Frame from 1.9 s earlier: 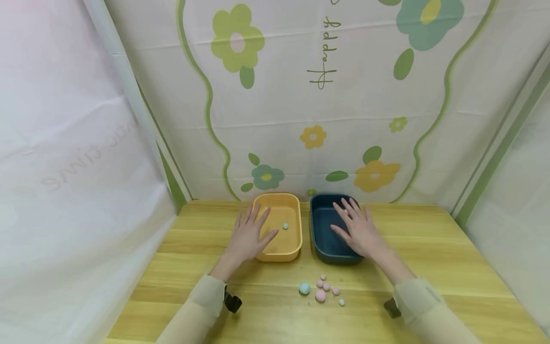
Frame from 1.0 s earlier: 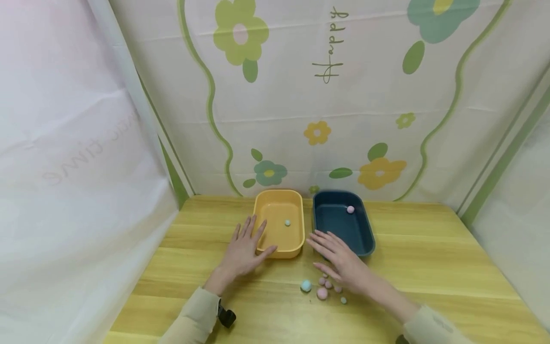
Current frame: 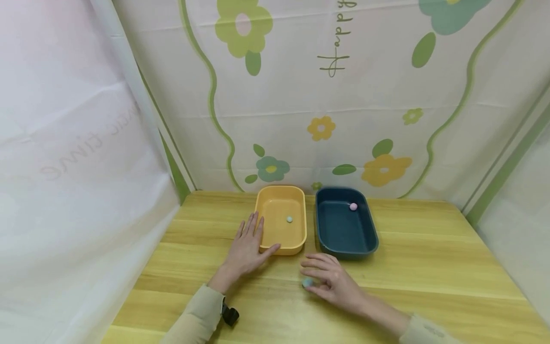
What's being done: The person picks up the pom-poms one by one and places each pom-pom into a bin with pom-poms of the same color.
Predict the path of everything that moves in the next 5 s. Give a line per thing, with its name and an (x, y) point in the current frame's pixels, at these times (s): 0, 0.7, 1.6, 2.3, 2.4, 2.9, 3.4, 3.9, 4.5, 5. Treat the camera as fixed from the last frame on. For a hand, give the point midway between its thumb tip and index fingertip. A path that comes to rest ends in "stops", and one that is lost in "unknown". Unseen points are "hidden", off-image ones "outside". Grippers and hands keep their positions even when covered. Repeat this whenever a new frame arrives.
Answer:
large light blue pom-pom: (308, 283) (307, 282) (306, 276) (306, 262) (306, 261) (306, 253) (305, 247) (303, 238) (301, 229) (299, 224)
right hand: (304, 285) (307, 287) (306, 281) (306, 266) (306, 265) (306, 258) (306, 253) (303, 242) (303, 233) (300, 228)

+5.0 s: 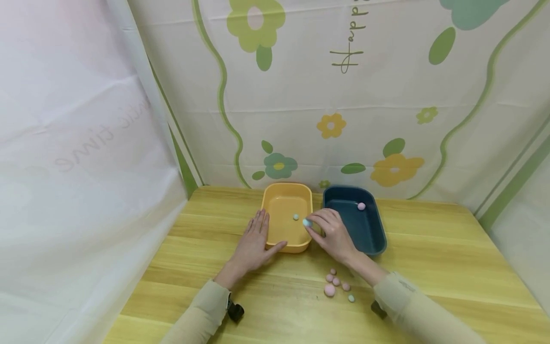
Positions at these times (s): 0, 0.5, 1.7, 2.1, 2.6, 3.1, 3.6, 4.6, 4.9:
large light blue pom-pom: (307, 223) (305, 217) (298, 212) (292, 227) stops
right hand: (307, 226) (304, 219) (297, 215) (298, 216) (302, 226) (304, 240) (315, 257) (335, 285) (337, 291)

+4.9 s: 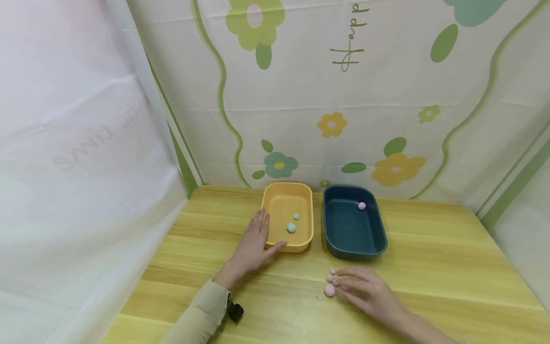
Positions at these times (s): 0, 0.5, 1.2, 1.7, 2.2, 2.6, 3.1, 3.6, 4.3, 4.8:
small light blue pom-pom: hidden hidden hidden hidden hidden (353, 268) (347, 250) (336, 242) (322, 225) (322, 220)
right hand: (337, 291) (343, 301) (348, 303) (351, 303) (348, 296) (353, 274) (348, 255) (336, 244) (322, 229) (321, 223)

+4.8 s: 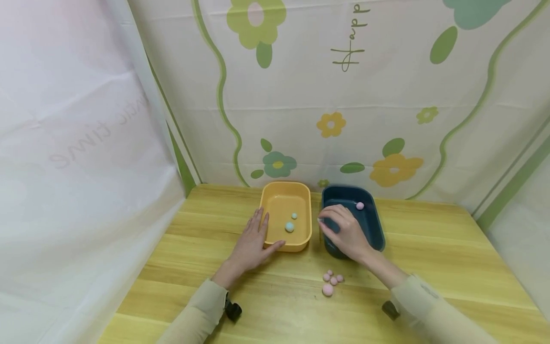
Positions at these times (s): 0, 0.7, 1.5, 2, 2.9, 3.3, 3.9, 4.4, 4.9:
small light blue pom-pom: (321, 220) (311, 216) (301, 214) (299, 215) hidden hidden hidden hidden hidden
right hand: (320, 222) (310, 220) (299, 217) (298, 218) (319, 227) (334, 228) (357, 227) (360, 230) (360, 231)

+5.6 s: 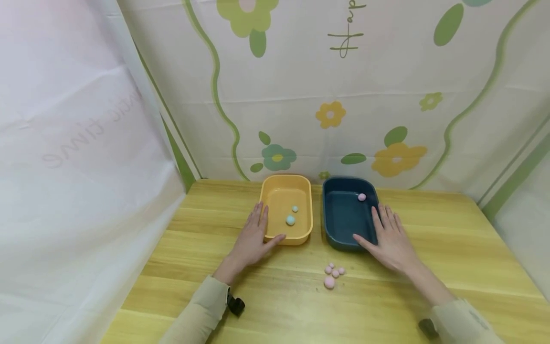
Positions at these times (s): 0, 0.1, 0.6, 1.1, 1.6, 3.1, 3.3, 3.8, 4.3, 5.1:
left hand: (274, 222) (274, 222) (274, 221) (281, 228) (281, 235) (325, 274) (328, 276) (330, 279) (335, 287) (335, 289)

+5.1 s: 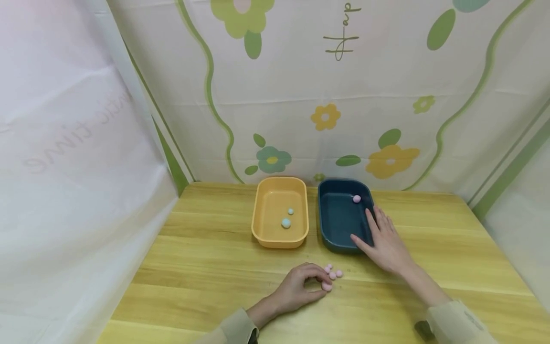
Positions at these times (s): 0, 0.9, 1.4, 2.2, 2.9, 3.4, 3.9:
large pink pom-pom: (327, 286) (324, 273) (323, 261) (321, 245) (331, 228) (336, 223) (340, 219)
left hand: (332, 292) (328, 280) (325, 265) (323, 250) (333, 232) (338, 228) (341, 222)

